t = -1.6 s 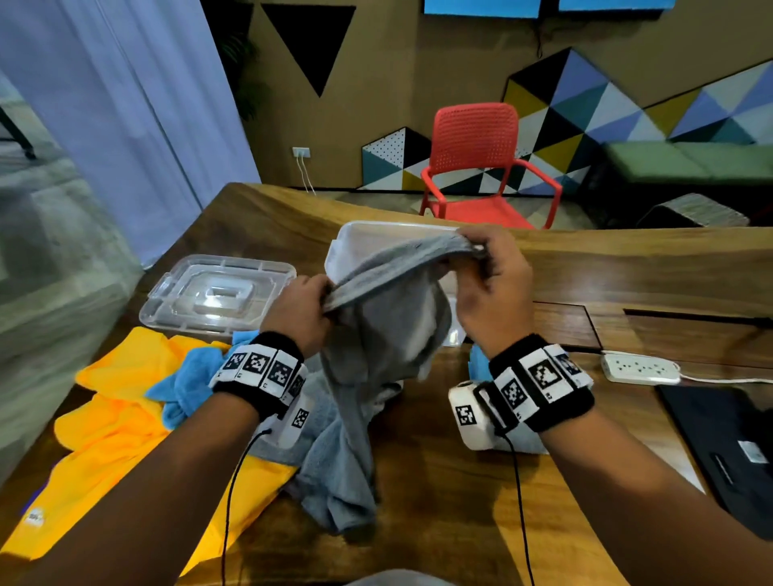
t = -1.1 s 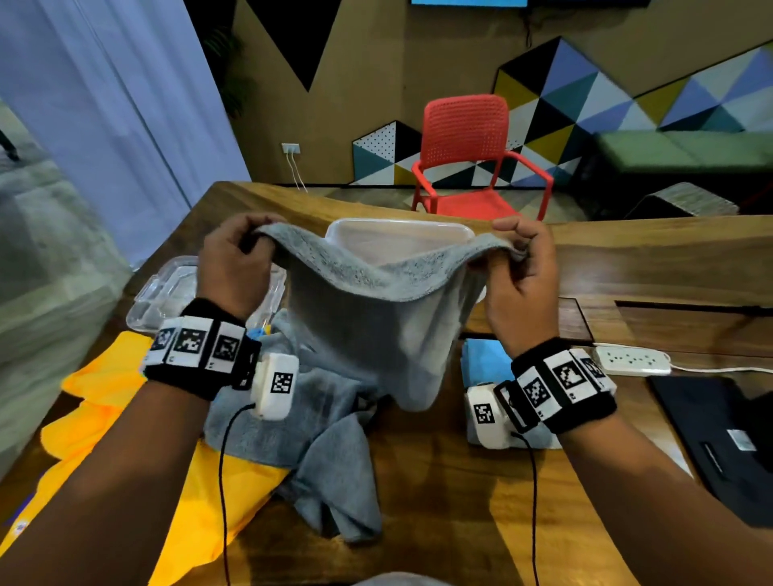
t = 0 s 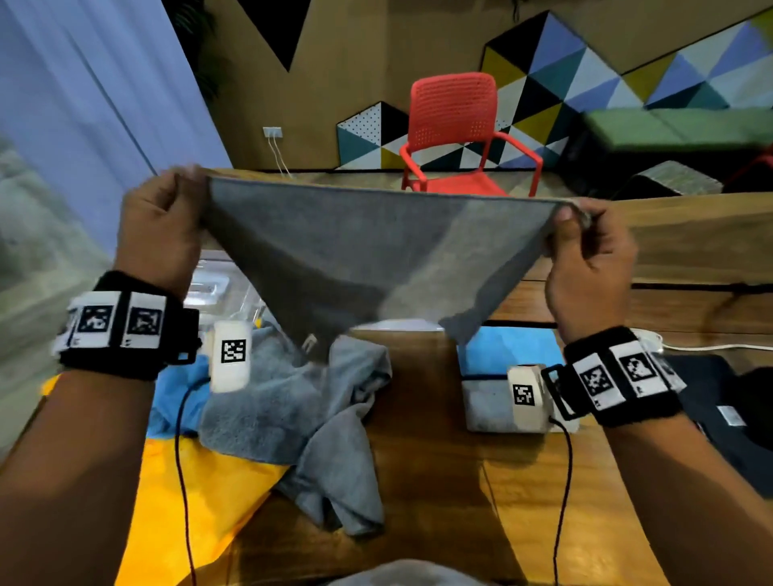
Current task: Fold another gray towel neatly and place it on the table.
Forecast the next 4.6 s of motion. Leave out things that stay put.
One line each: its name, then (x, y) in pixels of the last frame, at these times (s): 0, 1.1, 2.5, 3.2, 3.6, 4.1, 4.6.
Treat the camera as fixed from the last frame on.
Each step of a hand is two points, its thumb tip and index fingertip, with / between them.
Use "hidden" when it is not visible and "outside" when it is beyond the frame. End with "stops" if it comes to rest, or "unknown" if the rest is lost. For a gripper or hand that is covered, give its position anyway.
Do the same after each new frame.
gray towel: (380, 254) (375, 438) stops
left hand: (200, 161)/(229, 196) (279, 442)/(270, 461) (284, 458)/(279, 456) (279, 464)/(283, 458) (268, 457)/(277, 451) (271, 454)/(274, 450) (302, 368)/(307, 365)
right hand: (565, 203)/(556, 210) (471, 463)/(464, 465) (462, 456)/(462, 451) (458, 464)/(449, 454) (468, 462)/(461, 459) (470, 461)/(463, 459) (439, 391)/(432, 380)

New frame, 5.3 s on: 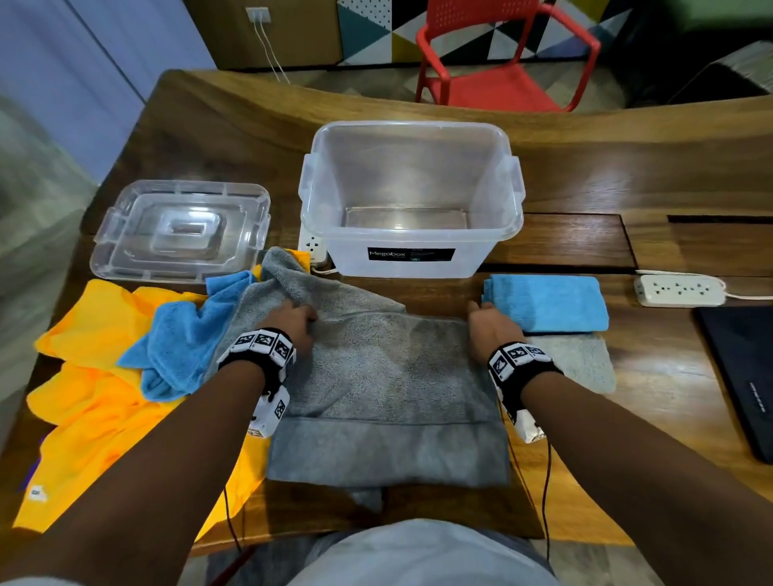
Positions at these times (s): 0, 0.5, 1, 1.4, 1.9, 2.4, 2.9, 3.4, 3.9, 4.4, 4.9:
gray towel: (389, 396) (388, 409) (386, 421) (388, 423) (387, 426) (383, 426) (372, 423) (405, 395) (437, 406) (429, 397) (433, 406)
left hand: (309, 332)/(316, 315) (287, 348)/(298, 341) (271, 399)/(283, 399) (278, 406)/(287, 414) (287, 409)/(281, 414) (294, 417)/(300, 408) (268, 408)/(283, 384) (355, 310)/(384, 293) (429, 311)/(469, 287) (388, 401)/(379, 361) (389, 455)/(410, 399)
right hand: (479, 323)/(473, 312) (483, 363)/(484, 359) (492, 403)/(493, 399) (488, 421)/(485, 417) (478, 424)/(476, 415) (466, 431)/(468, 414) (462, 446)/(454, 413) (464, 480)/(457, 440) (472, 500)/(460, 470) (483, 472)/(450, 426) (494, 489)/(457, 437)

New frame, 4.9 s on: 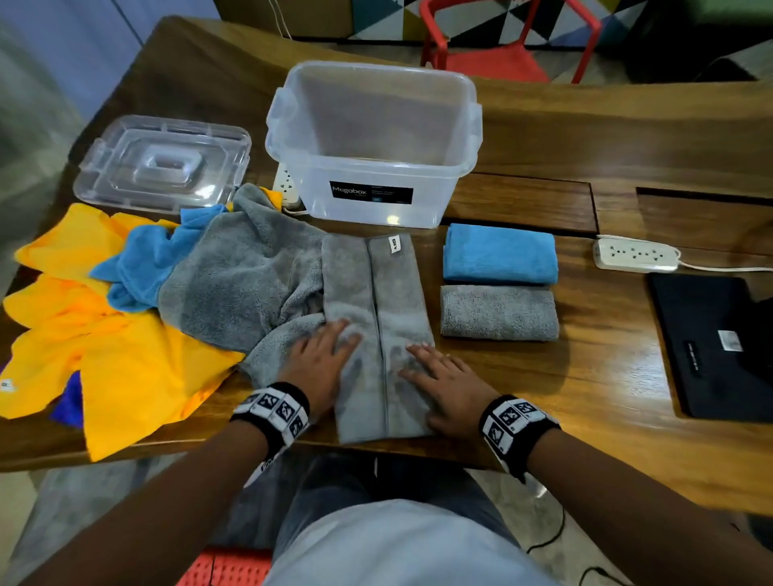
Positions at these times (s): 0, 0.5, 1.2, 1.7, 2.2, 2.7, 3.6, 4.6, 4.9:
gray towel: (379, 336) (378, 336) (382, 352) (382, 336) (382, 333) (381, 331) (380, 326) (382, 329) (385, 347)
left hand: (333, 377)/(358, 328) (341, 457)/(367, 381) (342, 447)/(367, 420) (351, 397)/(351, 384) (344, 368)/(344, 362) (345, 373)/(342, 355) (369, 386)/(371, 351) (343, 397)/(359, 370) (348, 401)/(354, 392)
right hand: (428, 415)/(399, 367) (446, 471)/(402, 383) (424, 462)/(407, 415) (427, 398)/(426, 385) (432, 376)/(414, 361) (420, 367)/(421, 345) (396, 397)/(388, 354) (434, 385)/(413, 368) (445, 403)/(428, 394)

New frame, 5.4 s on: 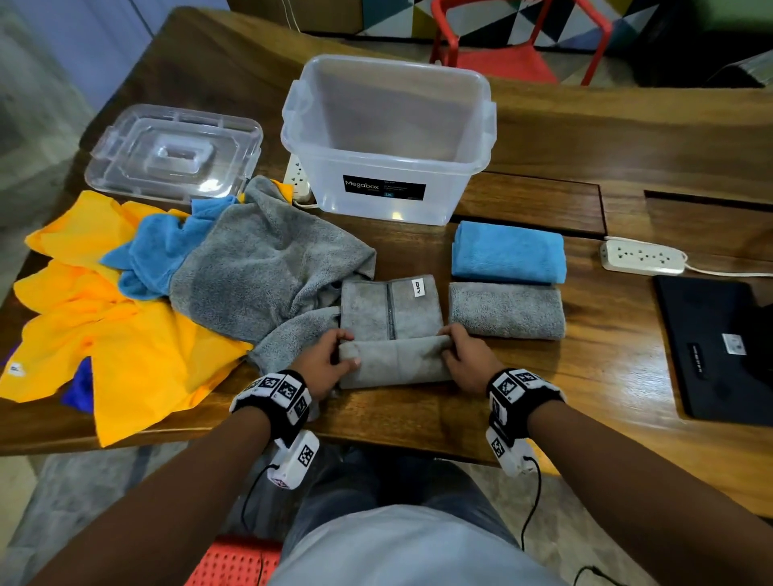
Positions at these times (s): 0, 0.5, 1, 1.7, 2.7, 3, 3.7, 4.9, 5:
gray towel: (391, 335) (392, 333) (391, 330) (391, 330) (400, 359) (399, 357) (400, 353) stops
left hand: (360, 360)/(358, 341) (348, 356)/(350, 336) (348, 351)/(344, 330) (359, 387)/(362, 340) (365, 357)/(363, 332) (364, 337)/(355, 331) (362, 325)/(355, 331) (380, 351)/(382, 314) (381, 349)/(383, 314)
right hand: (442, 352)/(439, 335) (437, 350)/(442, 328) (438, 343)/(433, 338) (438, 375)/(411, 337) (434, 377)/(439, 339) (434, 359)/(440, 342) (439, 339)/(444, 341) (411, 375)/(418, 328) (411, 371)/(418, 328)

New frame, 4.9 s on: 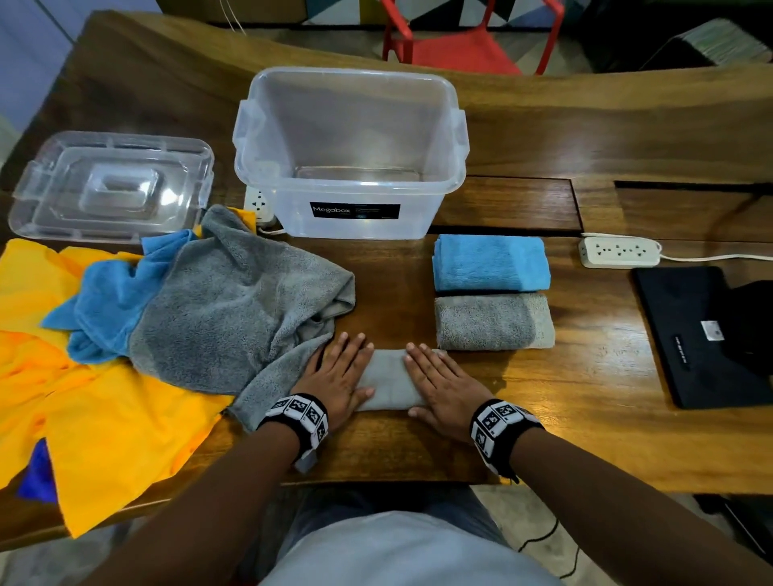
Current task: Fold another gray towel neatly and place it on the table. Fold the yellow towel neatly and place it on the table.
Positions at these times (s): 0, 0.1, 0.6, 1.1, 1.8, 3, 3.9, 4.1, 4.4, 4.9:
gray towel: (389, 379) (388, 378) (393, 389) (399, 384) (487, 317) (486, 317) (486, 314) (503, 321) stops
yellow towel: (121, 435) (121, 435) (121, 435) (121, 435) (121, 435) (121, 435) (121, 435) (121, 435) (121, 435) (169, 432)
left hand: (372, 384)/(368, 342) (372, 382)/(370, 342) (355, 380)/(365, 352) (364, 377)/(372, 357) (456, 303)/(443, 282) (453, 334)/(468, 306) (379, 341)/(381, 331) (318, 344)/(320, 340) (248, 352)/(245, 346) (151, 417)/(138, 406)
right hand: (407, 406)/(408, 353) (407, 402)/(408, 353) (420, 395)/(415, 361) (428, 395)/(425, 372) (535, 308)/(541, 293) (533, 343)/(524, 311) (480, 329)/(477, 318) (420, 339)/(416, 329) (331, 365)/(322, 352) (200, 426)/(185, 399)

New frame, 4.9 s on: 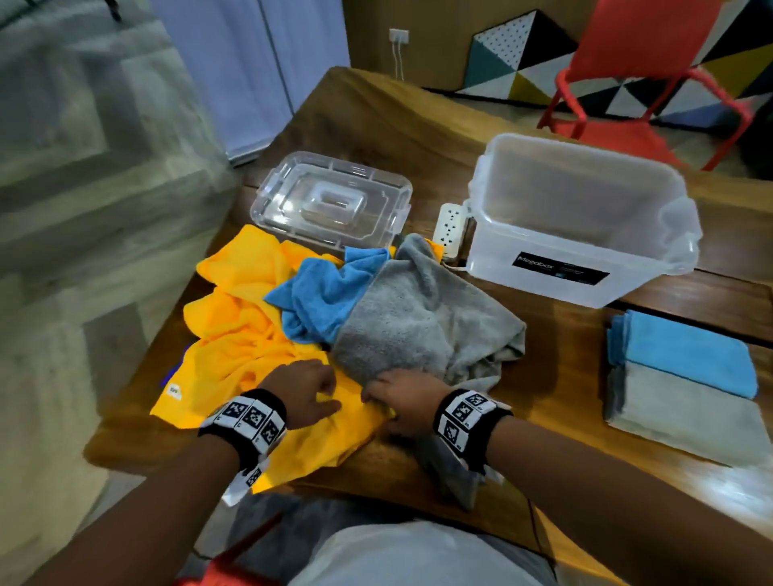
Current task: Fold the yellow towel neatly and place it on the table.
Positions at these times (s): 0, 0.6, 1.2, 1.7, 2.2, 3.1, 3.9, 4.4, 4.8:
yellow towel: (320, 423) (358, 379) (397, 320) (428, 275) (495, 323) (534, 358) (496, 395) (483, 376) (545, 379)
left hand: (341, 406)/(328, 392) (345, 349)/(350, 347) (422, 276)/(426, 228) (425, 166)/(450, 165) (447, 230)/(458, 215) (450, 198)/(464, 199) (445, 394)/(445, 371) (445, 425)/(449, 416) (514, 403)/(491, 359)
right hand: (381, 428)/(367, 398) (403, 330)/(395, 326) (391, 310)/(421, 266) (496, 213)/(478, 204) (635, 262)/(627, 239) (750, 275)/(754, 279) (608, 412)/(615, 390) (591, 464)/(579, 454) (678, 382)/(672, 380)

